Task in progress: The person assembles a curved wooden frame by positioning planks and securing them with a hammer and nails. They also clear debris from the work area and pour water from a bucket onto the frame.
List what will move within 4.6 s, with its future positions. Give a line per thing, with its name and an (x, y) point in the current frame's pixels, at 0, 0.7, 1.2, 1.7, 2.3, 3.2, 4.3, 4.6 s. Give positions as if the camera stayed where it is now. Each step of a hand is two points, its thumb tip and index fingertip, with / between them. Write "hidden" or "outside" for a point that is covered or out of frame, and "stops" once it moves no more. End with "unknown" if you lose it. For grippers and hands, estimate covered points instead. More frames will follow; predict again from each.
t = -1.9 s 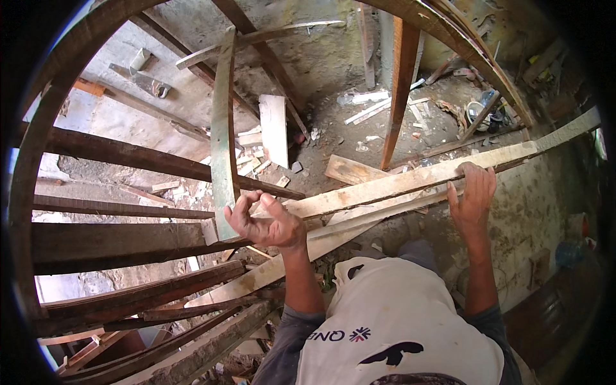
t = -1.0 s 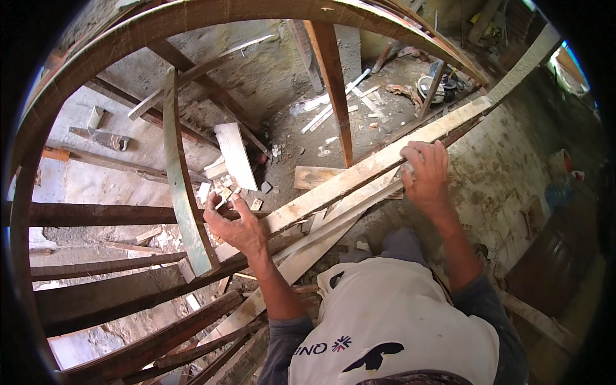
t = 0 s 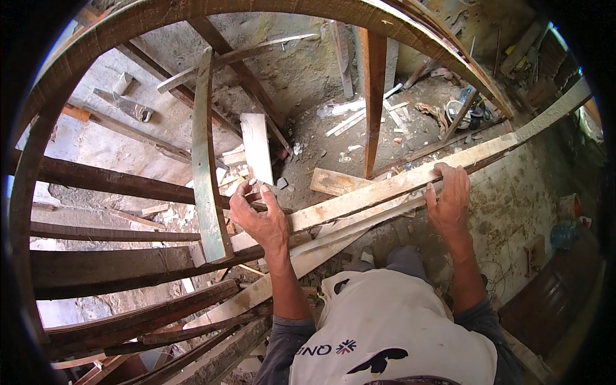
left hand: (264, 189)/(246, 183) (264, 189)/(248, 183) (264, 189)/(250, 184) (261, 189)/(249, 185) (262, 187)/(250, 183) (267, 184)/(260, 183) (262, 180)/(254, 178) (261, 178)/(254, 177)
right hand: (432, 187)/(435, 170) (435, 192)/(430, 175) (433, 195)/(431, 178) (429, 195)/(422, 174) (425, 193)/(422, 176) (426, 191)/(424, 172) (427, 190)/(427, 181) (426, 190)/(425, 180)

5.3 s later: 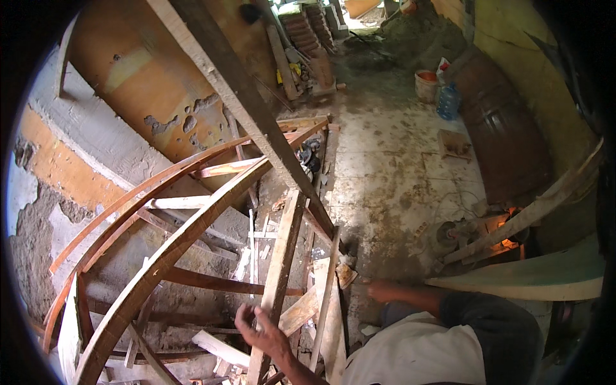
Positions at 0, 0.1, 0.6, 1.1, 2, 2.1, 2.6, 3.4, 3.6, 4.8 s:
left hand: (255, 311)/(244, 306) (270, 287)/(259, 283) (258, 265)/(245, 267) (258, 264)/(245, 269) (357, 175)/(350, 173) (356, 172)/(349, 170) (353, 180)/(346, 183) (370, 172)/(365, 179) (363, 163)/(363, 167) (349, 114)/(351, 115)
right hand: (375, 298)/(376, 297) (398, 297)/(398, 295) (436, 280)/(438, 280) (435, 264)/(435, 265) (436, 225)/(438, 228) (436, 223)/(437, 226) (432, 193)/(433, 194) (419, 159)/(422, 159) (417, 148)/(422, 147) (393, 103)/(391, 105)

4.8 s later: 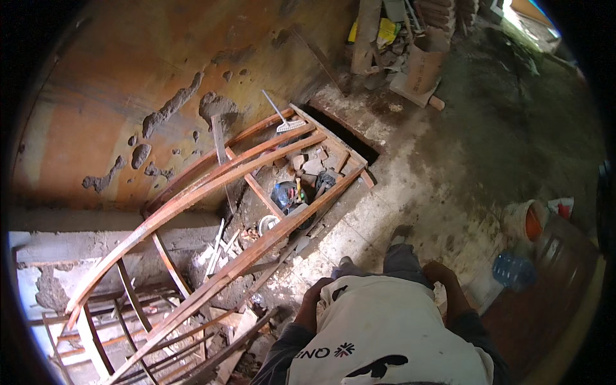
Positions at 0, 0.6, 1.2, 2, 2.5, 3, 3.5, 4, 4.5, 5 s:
short weathered wooden plank: (320, 60) (320, 60) (320, 60) (320, 60) (320, 60) (320, 60) (320, 60) (319, 60) (327, 58) (336, 47)
left hand: (331, 285)/(335, 285) (358, 262)/(357, 263) (355, 244)/(356, 246) (409, 224)/(411, 235) (416, 232)/(417, 237) (396, 216)/(395, 216) (394, 160)/(400, 166) (398, 149)/(404, 155) (390, 140)/(398, 146) (372, 129)/(378, 135)
right hand: (427, 281)/(425, 277) (438, 251)/(433, 248) (441, 209)/(442, 211) (443, 169)/(451, 166) (446, 160)/(452, 158) (419, 139)/(426, 138) (318, 52)/(322, 46) (296, 41)/(305, 30) (310, 37)/(313, 34) (321, 26)/(328, 19)

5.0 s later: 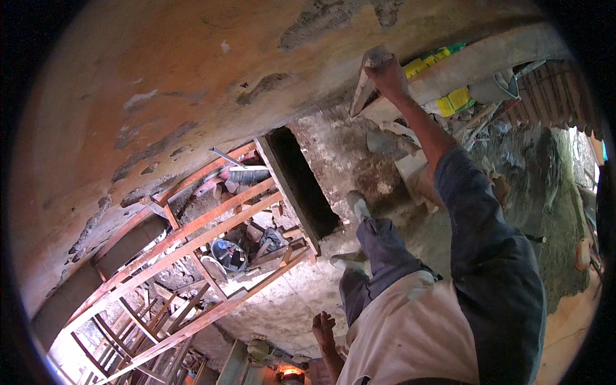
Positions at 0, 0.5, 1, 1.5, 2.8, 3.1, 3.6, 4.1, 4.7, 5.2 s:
left hand: (323, 313)/(325, 313) (324, 309)/(328, 309) (333, 310)/(336, 311) (334, 309)/(334, 310) (363, 340)/(362, 338) (362, 331)/(362, 336) (344, 347)/(345, 351) (329, 344)/(331, 345) (266, 278)/(261, 277) (263, 271)/(260, 273)
right hand: (364, 67)/(384, 54) (347, 56)/(375, 43) (354, 135)/(361, 119) (379, 251)/(390, 245) (394, 281)/(405, 275) (402, 277)/(409, 270) (390, 298)/(399, 293) (377, 321)/(386, 317) (336, 279)/(341, 277) (309, 262)/(312, 258)

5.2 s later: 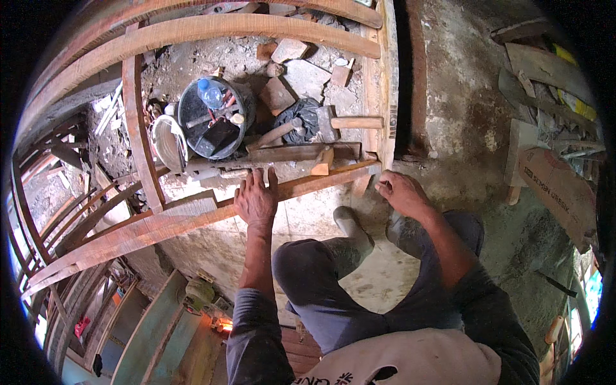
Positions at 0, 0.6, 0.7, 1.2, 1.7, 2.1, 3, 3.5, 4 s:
small reddish brick fragment: (341, 75) (341, 75) (341, 75) (341, 75) (343, 74) (316, 86) (323, 124) (242, 134) (204, 211)
left hand: (271, 170)/(260, 174) (265, 167)/(257, 173) (262, 165)/(254, 172) (257, 163)/(251, 170) (255, 164)/(249, 169) (255, 165)/(250, 171) (260, 161)/(254, 167) (261, 161)/(256, 166) (247, 168)/(246, 172)
right hand: (380, 187)/(384, 183) (351, 130)/(357, 123) (343, 128)/(349, 120) (348, 91)/(349, 76) (338, 86)/(340, 67) (310, 100)/(315, 83) (326, 118)/(320, 108) (245, 127)/(245, 111) (215, 215)/(206, 187)

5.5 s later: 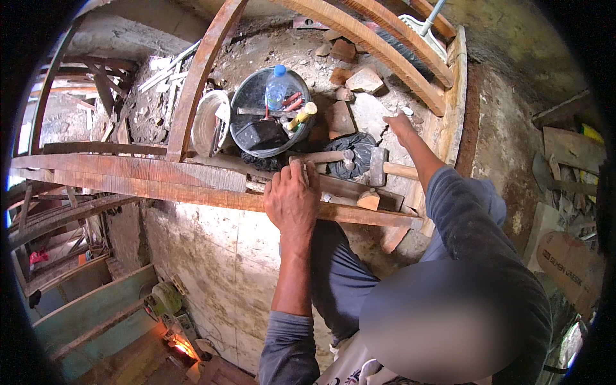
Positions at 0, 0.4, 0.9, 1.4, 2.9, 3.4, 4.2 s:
flat pale broken tile slab: (371, 116) (369, 115) (355, 108) (372, 113) (239, 237) (265, 234) hidden
left hand: (309, 166)/(299, 172) (311, 166)/(298, 171) (311, 169)/(298, 168) (312, 170)/(297, 155) (233, 249)/(230, 257) (263, 240)/(268, 240) (167, 144)/(122, 144)
right hand: (382, 117)/(394, 114) (380, 117)/(388, 116) (366, 114)/(371, 109) (391, 117)/(395, 105) (329, 218)/(326, 196) (329, 218)/(325, 191) (324, 222)/(320, 195)

